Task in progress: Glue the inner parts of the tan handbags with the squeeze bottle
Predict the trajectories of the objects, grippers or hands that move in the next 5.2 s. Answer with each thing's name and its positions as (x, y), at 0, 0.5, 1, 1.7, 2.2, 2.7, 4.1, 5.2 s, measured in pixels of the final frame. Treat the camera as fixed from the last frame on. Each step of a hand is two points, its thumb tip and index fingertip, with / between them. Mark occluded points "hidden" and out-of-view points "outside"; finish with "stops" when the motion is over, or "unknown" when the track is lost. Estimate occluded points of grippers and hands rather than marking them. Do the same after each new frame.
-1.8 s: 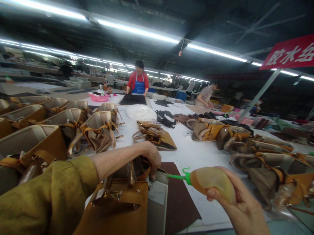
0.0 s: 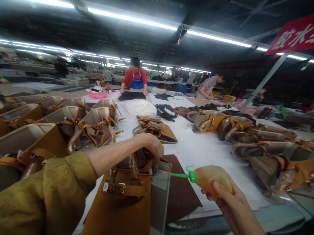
glue squeeze bottle with green nozzle: (211, 180) (211, 186) (210, 201) (204, 223) (208, 222) (199, 190) (197, 193) (196, 196)
tan handbag with brown lining: (130, 196) (130, 197) (130, 199) (134, 202) (140, 193) (140, 180) (145, 193) (142, 198)
left hand: (156, 171)/(153, 166) (155, 169)/(154, 163) (155, 166)/(155, 162) (158, 168)/(157, 168) (160, 161)/(158, 159) (158, 162)/(159, 160) (154, 171)/(157, 172) (151, 177)/(154, 176)
right hand: (213, 179)/(209, 172) (212, 186)/(214, 174) (209, 207)/(213, 187) (204, 227)/(207, 206) (209, 221)/(210, 208) (201, 192)/(206, 182) (197, 191)/(199, 185) (196, 195)/(198, 189)

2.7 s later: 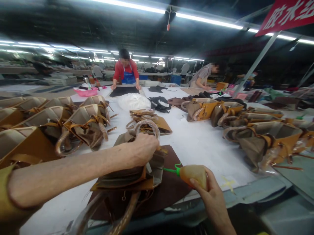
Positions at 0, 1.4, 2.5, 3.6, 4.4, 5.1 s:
glue squeeze bottle with green nozzle: (192, 175) (190, 178) (189, 180) (188, 184) (189, 186) (191, 199)
tan handbag with brown lining: (132, 173) (137, 185) (135, 190) (134, 193) stops
left hand: (149, 154)/(151, 152) (146, 162)/(149, 164) (143, 169)/(147, 167) (141, 187)/(148, 175) (140, 188)/(148, 177) (141, 184)/(148, 178)
right hand: (193, 176)/(198, 167) (190, 176)/(192, 171) (189, 180)/(192, 174) (188, 183)/(191, 178) (188, 183)/(190, 180) (190, 196)/(190, 190)

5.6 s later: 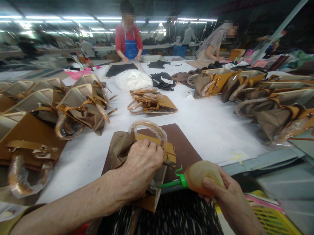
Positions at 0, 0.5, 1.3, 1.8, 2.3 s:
glue squeeze bottle with green nozzle: (203, 178) (204, 191) (202, 193) (205, 196) (206, 194)
right hand: (201, 176)/(200, 168) (205, 191)/(198, 180) (204, 188)/(198, 183) (207, 192)/(200, 184) (207, 194)/(209, 180)

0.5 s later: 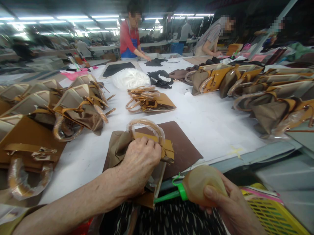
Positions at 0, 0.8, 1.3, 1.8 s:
left hand: (145, 169)/(153, 155) (148, 159)/(153, 154) (149, 159)/(153, 154) (145, 168)/(154, 155)
right hand: (203, 186)/(197, 175) (202, 183)/(196, 178) (205, 186)/(199, 179) (205, 188)/(208, 175)

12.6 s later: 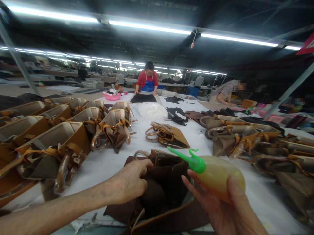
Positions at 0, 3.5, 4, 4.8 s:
glue squeeze bottle with green nozzle: (219, 177) (235, 190) (227, 181) (222, 187)
tan handbag with brown lining: (162, 193) hidden (147, 187) (146, 187)
right hand: (231, 170)/(214, 160) (236, 193)/(241, 179) (228, 181)/(233, 172) (220, 190)/(227, 177)

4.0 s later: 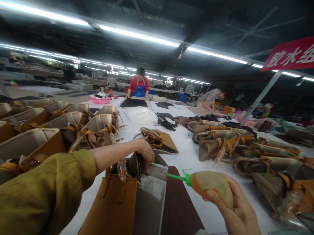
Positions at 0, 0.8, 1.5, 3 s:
glue squeeze bottle with green nozzle: (210, 187) (205, 194) hidden (217, 187)
tan handbag with brown lining: (130, 201) (129, 202) (133, 192) (144, 196)
left hand: (146, 178)/(147, 173) (146, 178)/(146, 176) (150, 172)/(152, 168) (157, 172)/(164, 168)
right hand: (210, 187)/(215, 177) (204, 198)/(210, 183) unknown

